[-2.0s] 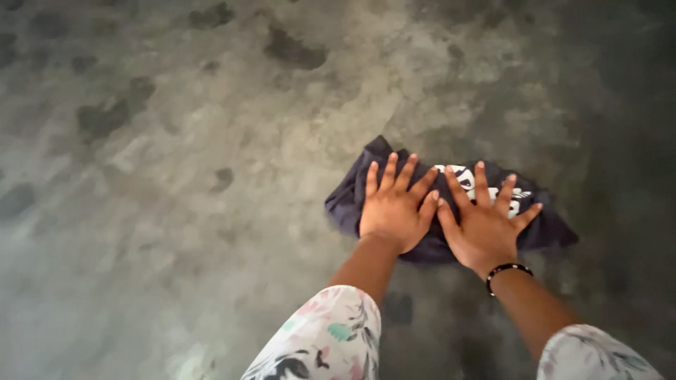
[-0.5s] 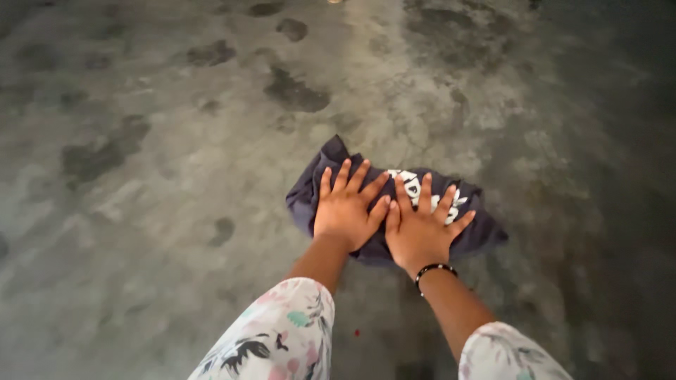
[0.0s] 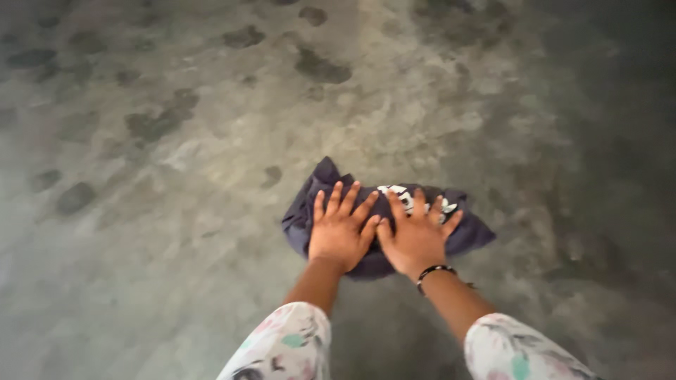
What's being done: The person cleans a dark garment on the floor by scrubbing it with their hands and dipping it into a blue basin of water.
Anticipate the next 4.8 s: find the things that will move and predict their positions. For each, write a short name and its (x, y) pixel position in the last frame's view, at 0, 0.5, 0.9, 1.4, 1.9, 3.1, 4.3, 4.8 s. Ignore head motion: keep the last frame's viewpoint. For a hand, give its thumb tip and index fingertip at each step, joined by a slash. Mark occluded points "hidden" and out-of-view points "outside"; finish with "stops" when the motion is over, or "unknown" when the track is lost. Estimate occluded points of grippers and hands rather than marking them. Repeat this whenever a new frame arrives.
dark shirt with white print: (380, 216) (376, 214) (374, 172) (365, 119) (360, 125) (333, 230) (308, 119) (298, 158)
left hand: (375, 220)/(373, 192) (371, 213)/(370, 186) (369, 174)/(365, 151) (359, 115)/(356, 99) (355, 123)/(352, 104) (321, 232)/(319, 205) (300, 114)/(296, 99) (289, 156)/(285, 137)
right hand: (381, 223)/(391, 191) (379, 208)/(389, 179) (376, 170)/(386, 144) (365, 114)/(376, 95) (362, 125)/(372, 106) (333, 229)/(345, 199) (309, 116)/(318, 99) (300, 158)/(309, 138)

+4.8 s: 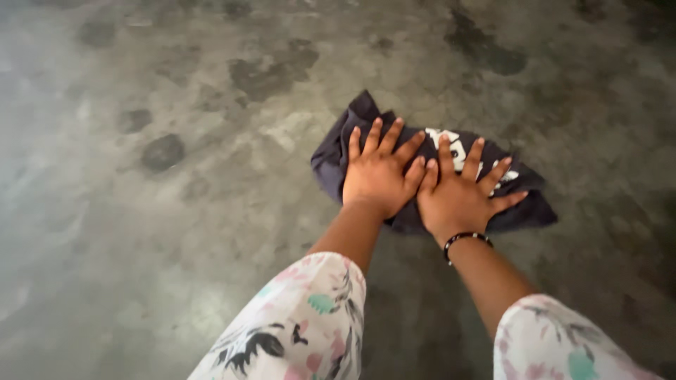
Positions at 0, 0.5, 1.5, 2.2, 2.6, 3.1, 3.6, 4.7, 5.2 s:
dark shirt with white print: (427, 166) (383, 268) (362, 202) (353, 103) (335, 127) (278, 239) (277, 239) (266, 115) (236, 180)
left hand: (422, 163)/(419, 133) (373, 274)/(371, 232) (351, 201)/(349, 169) (345, 97)/(343, 75) (328, 121)/(330, 95) (267, 239)/(269, 201) (267, 236)/(261, 202) (256, 104)/(252, 81) (225, 173)/(222, 143)
right hand: (429, 166)/(445, 139) (385, 267)/(404, 230) (361, 198)/(377, 165) (356, 96)/(371, 72) (335, 126)/(351, 101) (279, 235)/(303, 195) (289, 229)/(311, 191) (273, 105)/(290, 75) (244, 174)/(255, 141)

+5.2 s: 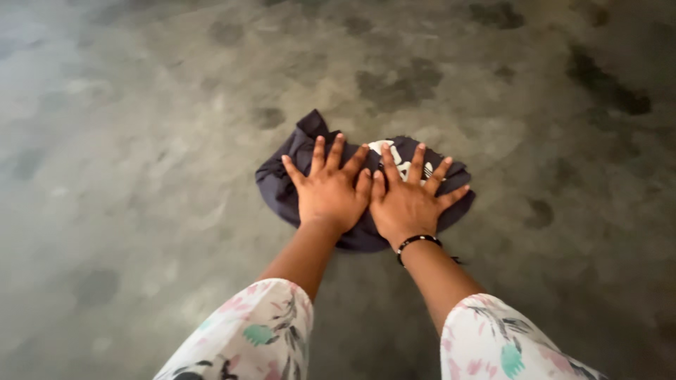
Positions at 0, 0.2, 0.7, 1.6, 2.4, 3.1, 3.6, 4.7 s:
dark shirt with white print: (368, 184) (351, 226) (338, 257) (321, 123) (303, 210) (282, 261) (287, 254) (278, 265)
left hand: (365, 176)/(361, 147) (347, 221)/(344, 187) (335, 254)/(333, 216) (316, 111)/(311, 90) (301, 204)/(299, 169) (270, 274)/(271, 237) (281, 269)/(283, 231) (267, 277)/(272, 239)
right hand: (376, 179)/(386, 149) (358, 222)/(369, 186) (349, 250)/(358, 211) (330, 113)/(341, 90) (314, 207)/(326, 172) (290, 262)/(306, 223) (294, 254)/(309, 214) (287, 261)/(301, 221)

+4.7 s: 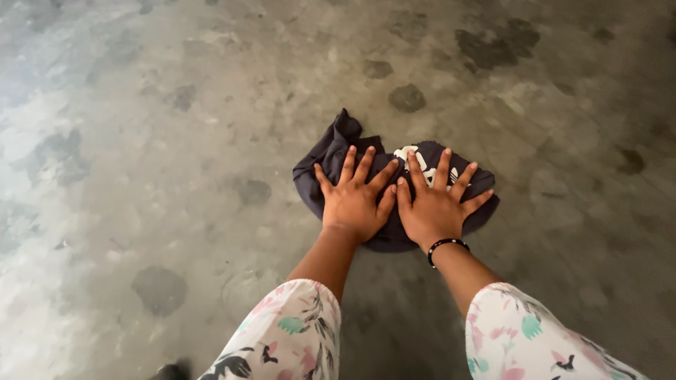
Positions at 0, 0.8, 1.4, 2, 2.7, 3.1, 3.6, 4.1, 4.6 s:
dark shirt with white print: (395, 186) (362, 135) (362, 100) (332, 149) (321, 140) (322, 101) (323, 46) (322, 39) (302, 86)
left hand: (393, 191)/(394, 163) (357, 132)/(359, 109) (357, 97)/(358, 75) (327, 150)/(328, 124) (313, 140)/(313, 113) (316, 96)/(314, 74) (319, 38)/(315, 21) (317, 34)/(314, 17) (296, 85)/(294, 63)
right hand: (401, 184)/(412, 154) (369, 129)/(381, 103) (367, 100)/(384, 77) (339, 155)/(357, 127) (326, 138)/(341, 111) (326, 94)/(340, 72) (328, 38)/(339, 19) (326, 35)/(337, 16) (307, 87)/(316, 63)

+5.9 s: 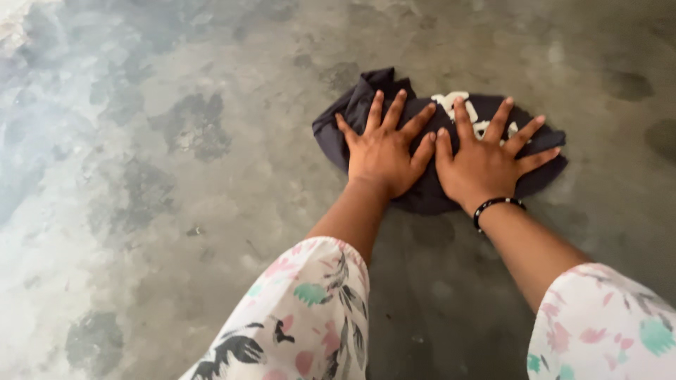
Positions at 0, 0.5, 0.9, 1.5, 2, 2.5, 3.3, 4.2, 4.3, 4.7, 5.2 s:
dark shirt with white print: (436, 142) (420, 68) (416, 61) (396, 151) (384, 171) (368, 142) (353, 55) (300, 146) (296, 151) (296, 154) (290, 123)
left hand: (432, 139)/(430, 107) (417, 59)/(414, 31) (416, 52)/(411, 23) (391, 154)/(392, 117) (376, 175)/(378, 139) (357, 140)/(357, 107) (344, 43)/(340, 20) (290, 146)/(292, 114) (285, 154)/(287, 121) (281, 155)/(283, 123) (275, 119)/(274, 92)
right hand: (440, 138)/(459, 103) (427, 59)/(442, 30) (423, 56)/(438, 29) (402, 158)/(423, 123) (391, 177)/(413, 141) (373, 141)/(394, 106) (359, 48)/(372, 23) (309, 152)/(325, 117) (305, 159)/(320, 125) (302, 158)/(318, 122) (295, 121)/(310, 87)

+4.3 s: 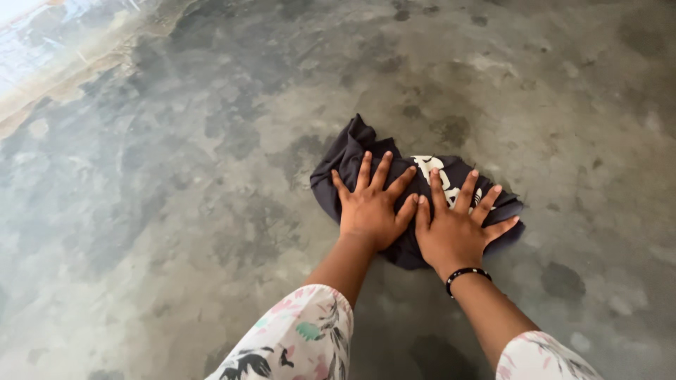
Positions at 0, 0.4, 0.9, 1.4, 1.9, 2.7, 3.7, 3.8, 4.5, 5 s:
dark shirt with white print: (416, 196) (414, 199) (404, 169) (395, 118) (388, 90) (352, 189) (353, 139) (352, 128) (348, 97) (318, 169)
left hand: (415, 200)/(412, 169) (409, 201)/(407, 171) (398, 166)/(392, 140) (391, 111)/(384, 90) (385, 82)/(379, 64) (345, 189)/(343, 161) unknown
right hand: (422, 204)/(436, 173) (416, 202)/(432, 170) (407, 167)/(420, 137) (398, 114)/(409, 89) (393, 85)/(404, 63) (361, 194)/(372, 163) (357, 135)/(371, 108) (357, 124)/(370, 99) (355, 93)/(366, 70) (325, 172)/(336, 143)

